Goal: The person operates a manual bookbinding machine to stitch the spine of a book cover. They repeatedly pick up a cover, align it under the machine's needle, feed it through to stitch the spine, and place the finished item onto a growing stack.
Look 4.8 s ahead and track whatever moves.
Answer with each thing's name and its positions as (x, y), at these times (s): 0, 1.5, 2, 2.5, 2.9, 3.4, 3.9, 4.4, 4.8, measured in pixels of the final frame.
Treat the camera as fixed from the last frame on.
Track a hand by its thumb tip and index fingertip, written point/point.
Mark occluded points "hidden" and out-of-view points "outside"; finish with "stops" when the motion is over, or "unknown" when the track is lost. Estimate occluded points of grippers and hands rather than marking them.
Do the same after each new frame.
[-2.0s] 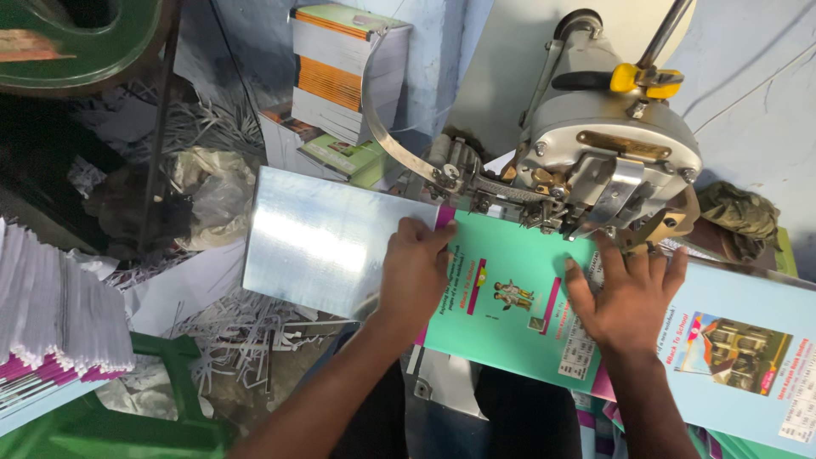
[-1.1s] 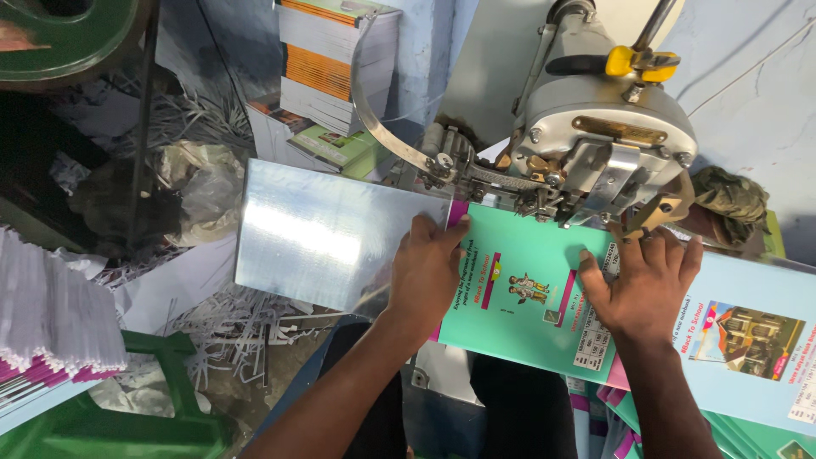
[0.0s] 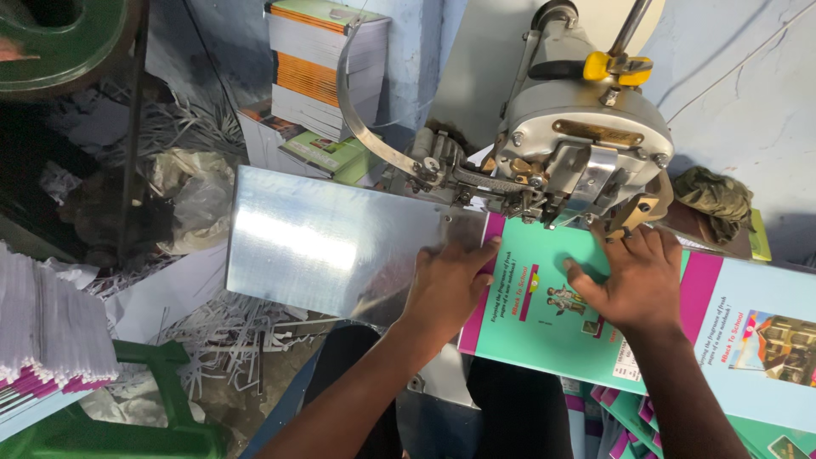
green and blue covered booklet: (686, 319) (716, 336) (744, 340) (747, 344) (752, 347) (770, 351) outside outside outside
left hand: (492, 280)/(499, 242) (503, 293)/(509, 250) (519, 310)/(521, 258) (522, 308)/(525, 257) (524, 309)/(528, 257) (529, 302)/(535, 255) (564, 328)/(574, 278) (592, 359)/(622, 314) (588, 361)/(617, 313)
right hand: (568, 267)/(598, 227) (634, 306)/(638, 238) (683, 325)/(658, 241) (697, 329)/(666, 247) (711, 318)/(687, 253) (746, 317)/(749, 274) outside outside outside

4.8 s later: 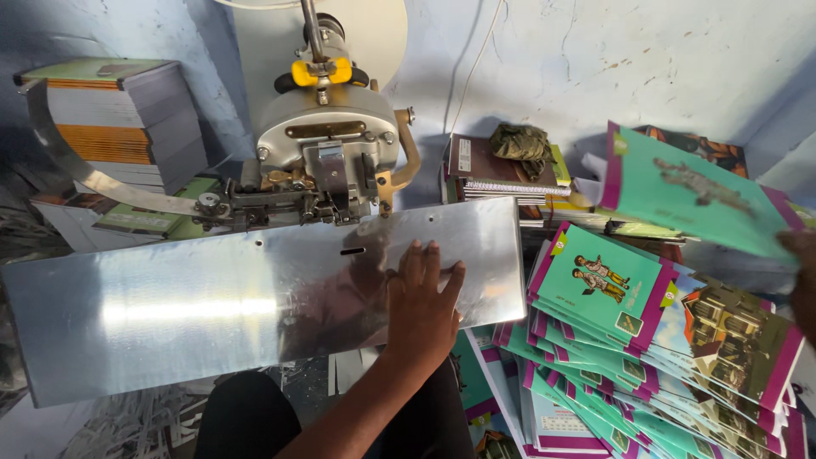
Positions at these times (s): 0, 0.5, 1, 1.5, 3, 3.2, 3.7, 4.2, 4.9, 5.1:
green and blue covered booklet: (746, 201) (662, 312) (630, 305) (630, 305) (630, 305) (630, 305) (630, 305) hidden hidden hidden
left hand: (452, 314)/(459, 264) (453, 314)/(461, 266) (457, 318)/(458, 269) (416, 312)/(410, 274) (170, 302)/(137, 272) (144, 307)/(118, 280) (143, 330)/(111, 294) outside outside outside
right hand: (731, 296)/(740, 260) (666, 339)/(658, 306) (619, 262)/(630, 228) (499, 238)/(511, 191) (256, 296)/(231, 272) (227, 294)/(190, 277) (149, 297)/(120, 256) (136, 302)/(113, 260) (136, 309)/(113, 268) (136, 307)/(115, 267)

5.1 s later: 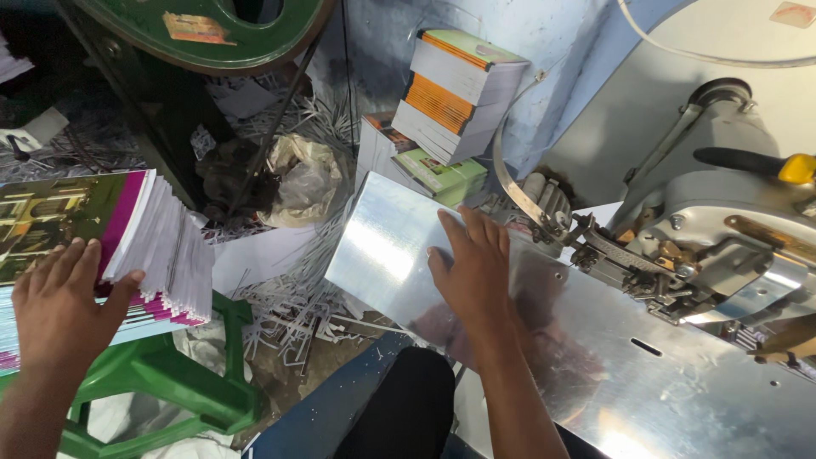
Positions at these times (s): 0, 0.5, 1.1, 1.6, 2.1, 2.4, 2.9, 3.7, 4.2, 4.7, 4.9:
green and blue covered booklet: (38, 229) (51, 234) (28, 255) (9, 300) (31, 301) (74, 294) (110, 294) (90, 312) (153, 311) (243, 298) (263, 293)
left hand: (136, 278)/(83, 254) (137, 275)/(116, 260) (198, 283)/(193, 267) (267, 286)/(273, 272) (323, 344)/(300, 307) (283, 260)/(276, 237) (289, 213)/(277, 201) (273, 208)/(255, 196) (325, 212)/(311, 202) (270, 180)/(246, 191) (231, 166)/(211, 172)
right hand: (432, 250)/(443, 212) (433, 250)/(444, 211) (435, 250)/(447, 213) (367, 261)/(390, 240) (313, 285)/(307, 274) (333, 290)/(333, 264) (346, 298)/(344, 278) (337, 307)/(334, 298) (384, 322)/(372, 322) (463, 341)/(450, 338) (481, 347)/(468, 340)

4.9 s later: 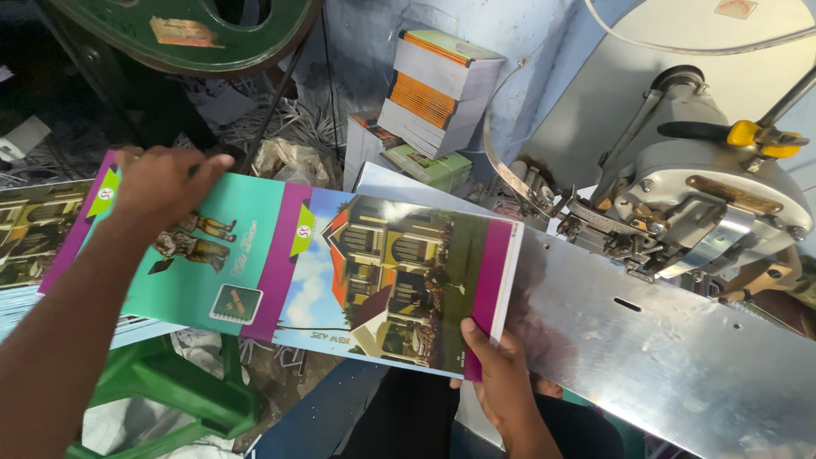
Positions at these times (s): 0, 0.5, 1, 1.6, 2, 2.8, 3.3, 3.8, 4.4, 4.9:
green and blue covered booklet: (278, 261) (296, 267) (318, 251) (350, 254) (353, 274) (371, 263) (369, 271) (372, 259) (398, 226) (404, 221)
left hand: (222, 167)/(201, 175) (181, 153)/(157, 156) (107, 178)/(121, 172) (144, 158)/(152, 137) (157, 161)/(168, 147) (179, 165)/(188, 156) (196, 188)/(207, 180) (209, 176)/(216, 166) (247, 122)/(255, 124) (267, 141)/(276, 126)
right hand: (469, 324)/(457, 320) (483, 330)/(473, 323) (495, 377)/(499, 343) (559, 370)/(534, 359) (566, 375)/(566, 361) (556, 366)/(553, 342) (553, 360)/(544, 344) (548, 333)/(541, 318) (588, 280)/(576, 276) (628, 274)/(604, 268)

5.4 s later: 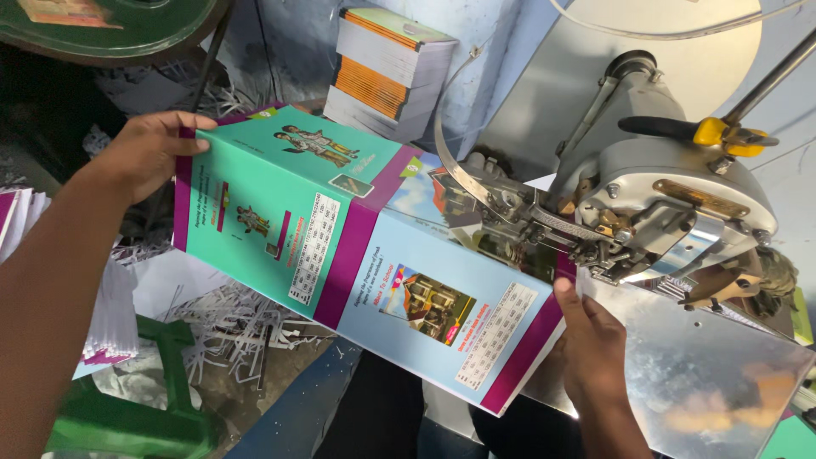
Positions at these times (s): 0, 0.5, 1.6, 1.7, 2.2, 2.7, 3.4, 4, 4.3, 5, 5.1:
green and blue covered booklet: (357, 236) (358, 249) (412, 269) (413, 266) (419, 271) (421, 273) (433, 277) (461, 288) (466, 290) (485, 298) (485, 298)
left hand: (205, 140)/(216, 127) (226, 135)/(237, 123) (277, 160)/(289, 150) (279, 159)/(292, 149) (283, 162)/(296, 152) (285, 162)/(297, 153) (297, 171)/(296, 147) (321, 180)/(312, 156) (325, 183)/(315, 159) (342, 190)/(333, 165) (342, 189)/(333, 166)
right hand: (566, 285)/(551, 294) (555, 270)/(557, 301) (610, 295)/(633, 273) (614, 297)/(635, 272) (620, 300)/(642, 272) (623, 302)/(645, 275) (637, 307)/(658, 279) (667, 316)/(688, 299) (673, 319)/(695, 300) (691, 322)/(711, 302) (692, 323)/(711, 302)

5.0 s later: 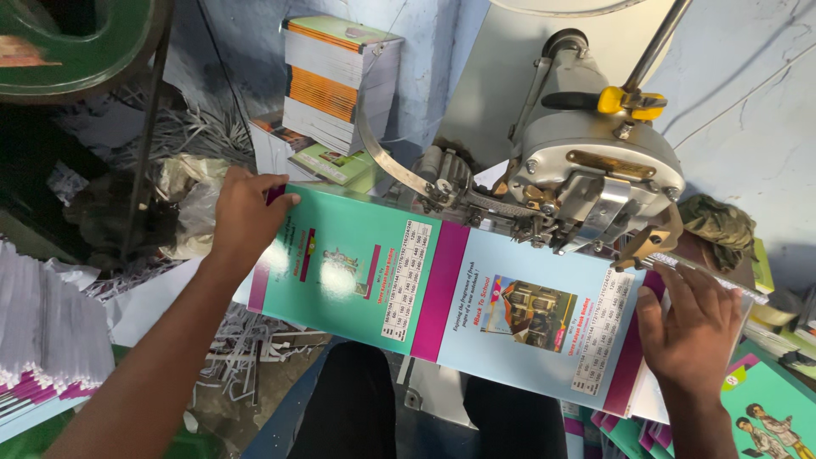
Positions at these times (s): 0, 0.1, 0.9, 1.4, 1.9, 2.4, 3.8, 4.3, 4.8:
green and blue covered booklet: (441, 291) (442, 291) (447, 294) (463, 296) (483, 301) (496, 305) (560, 323) (571, 324) (576, 324)
left hand: (296, 199)/(284, 177) (296, 199)/(285, 177) (301, 203)/(290, 180) (314, 206)/(304, 182) (335, 210)/(326, 187) (345, 213)/(337, 188) (393, 253)/(393, 231) (404, 255)/(404, 232) (406, 255)/(407, 232)
right hand: (644, 294)/(662, 272) (644, 295)/(662, 272) (640, 288)/(668, 271) (562, 283)/(578, 247) (583, 289)/(601, 251) (597, 292)/(617, 255) (562, 286)/(597, 248) (574, 286)/(609, 251) (578, 287)/(612, 250)

